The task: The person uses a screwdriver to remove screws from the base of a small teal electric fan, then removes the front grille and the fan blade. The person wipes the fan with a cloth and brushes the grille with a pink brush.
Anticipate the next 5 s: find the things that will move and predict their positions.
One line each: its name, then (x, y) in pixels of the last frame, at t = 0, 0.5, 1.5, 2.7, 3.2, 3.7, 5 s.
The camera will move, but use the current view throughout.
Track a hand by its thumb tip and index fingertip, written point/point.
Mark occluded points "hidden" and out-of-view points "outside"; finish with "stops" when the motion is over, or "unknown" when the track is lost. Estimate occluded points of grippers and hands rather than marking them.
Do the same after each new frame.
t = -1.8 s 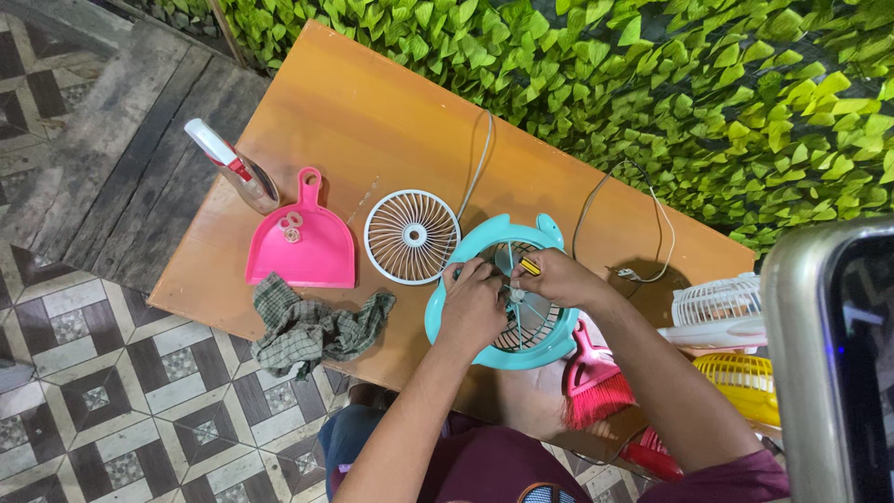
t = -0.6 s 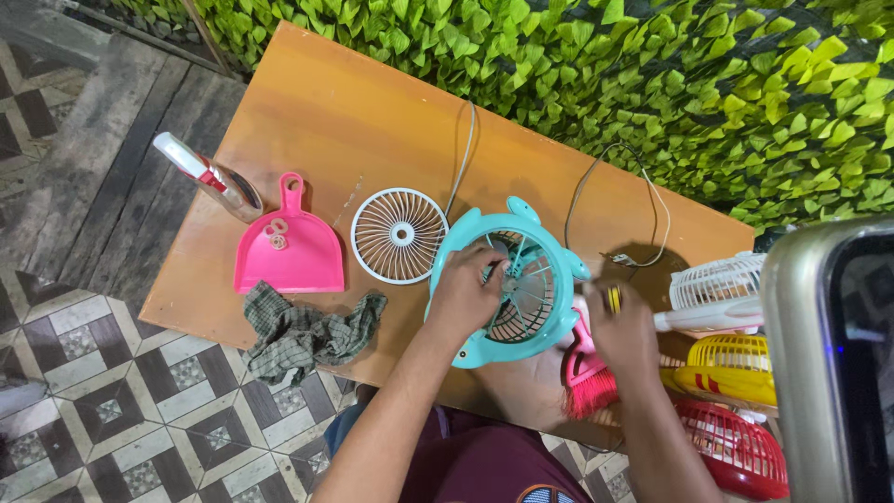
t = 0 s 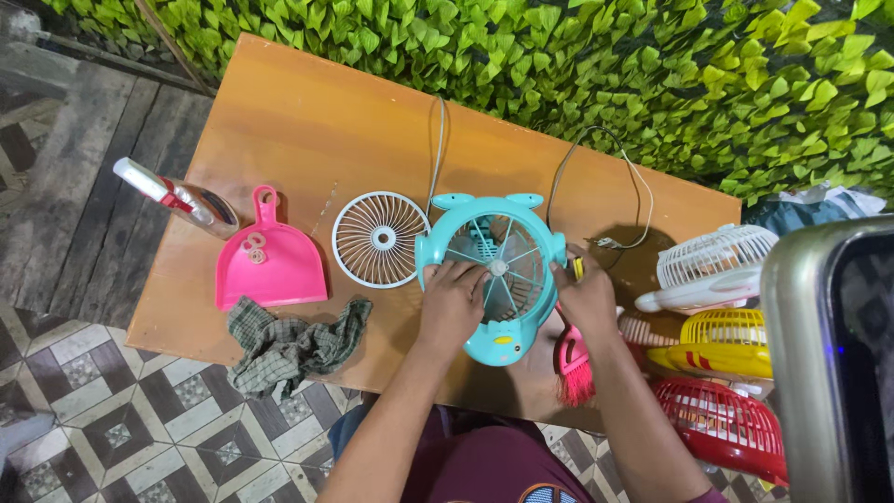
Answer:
yellow and black screwdriver: (577, 268) (522, 273) (490, 257) (478, 238) (494, 226) (525, 245) (526, 246)
left hand: (485, 278)/(487, 271) (486, 278)/(491, 276) (472, 289)/(478, 272) (475, 281)/(475, 273) (474, 286)/(473, 271) (469, 297)/(476, 267) (474, 296)/(482, 265)
right hand: (554, 265)/(570, 248) (499, 277)/(500, 269) (495, 269)/(494, 260) (491, 260)/(495, 243) (487, 238)/(493, 228) (528, 237)/(532, 232) (529, 238)/(535, 234)

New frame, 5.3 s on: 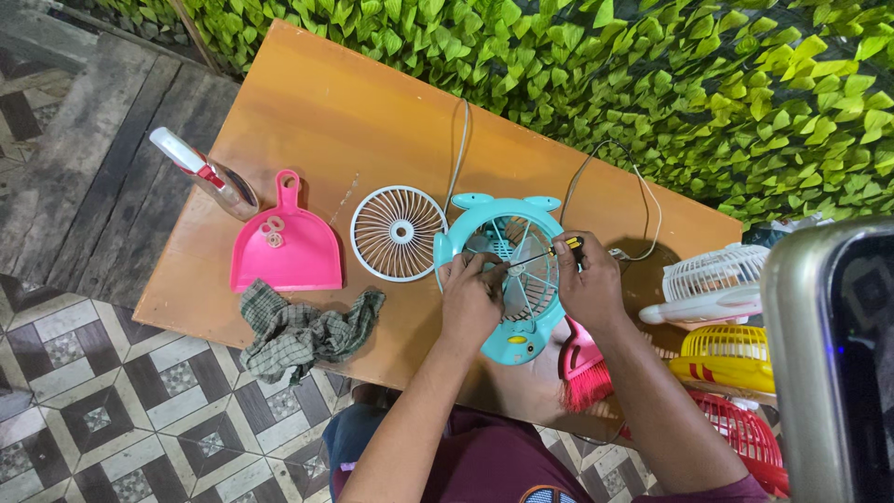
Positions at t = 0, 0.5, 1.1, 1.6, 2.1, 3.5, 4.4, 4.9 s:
teal electric fan: (506, 275) (504, 275) (511, 278) (510, 279) (517, 282) (522, 289) stops
yellow and black screwdriver: (553, 250) (536, 262) (529, 272) (546, 279) (539, 281) (578, 368) hidden hidden
left hand: (496, 282)/(508, 267) (488, 287)/(484, 245) (485, 289)/(429, 247) (485, 290)/(428, 249) (489, 293)/(429, 250) (409, 308)/(395, 277) (275, 234)/(265, 238) (380, 272)/(367, 250)
right hand: (558, 244)/(562, 240) (530, 261)/(557, 250) (519, 263)/(540, 247) (533, 261)/(551, 244) (523, 261)/(551, 252) (566, 353)/(576, 350) (511, 361)/(544, 344) (515, 362)/(554, 340)

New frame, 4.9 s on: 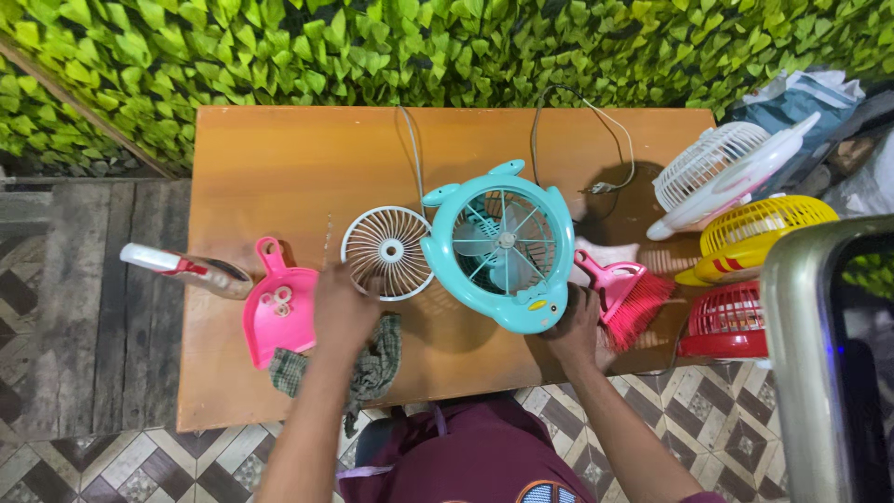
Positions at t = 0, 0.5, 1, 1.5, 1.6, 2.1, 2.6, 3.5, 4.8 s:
round white fan grille: (390, 253) (393, 261) (375, 285) (342, 328) (337, 336) (309, 403) (322, 444) outside outside
pink hand brush: (623, 291) (623, 291) (624, 288) (634, 263) (634, 274) (657, 235) (454, 394) (358, 440) outside
left hand: (378, 286)/(359, 270) (418, 302)/(396, 258) (412, 326)/(366, 278) (273, 367)/(297, 328) (272, 377)/(295, 333) (283, 417)/(300, 378) (308, 424)/(331, 384) (281, 480)/(316, 449) outside/(286, 448)
right hand: (536, 320)/(564, 285) (541, 310)/(572, 280) (617, 313)/(643, 296) (583, 271)/(597, 248) (582, 268)/(596, 251) (691, 203)/(690, 204) (492, 319)/(484, 303) (388, 391)/(388, 374) (378, 489)/(365, 467)

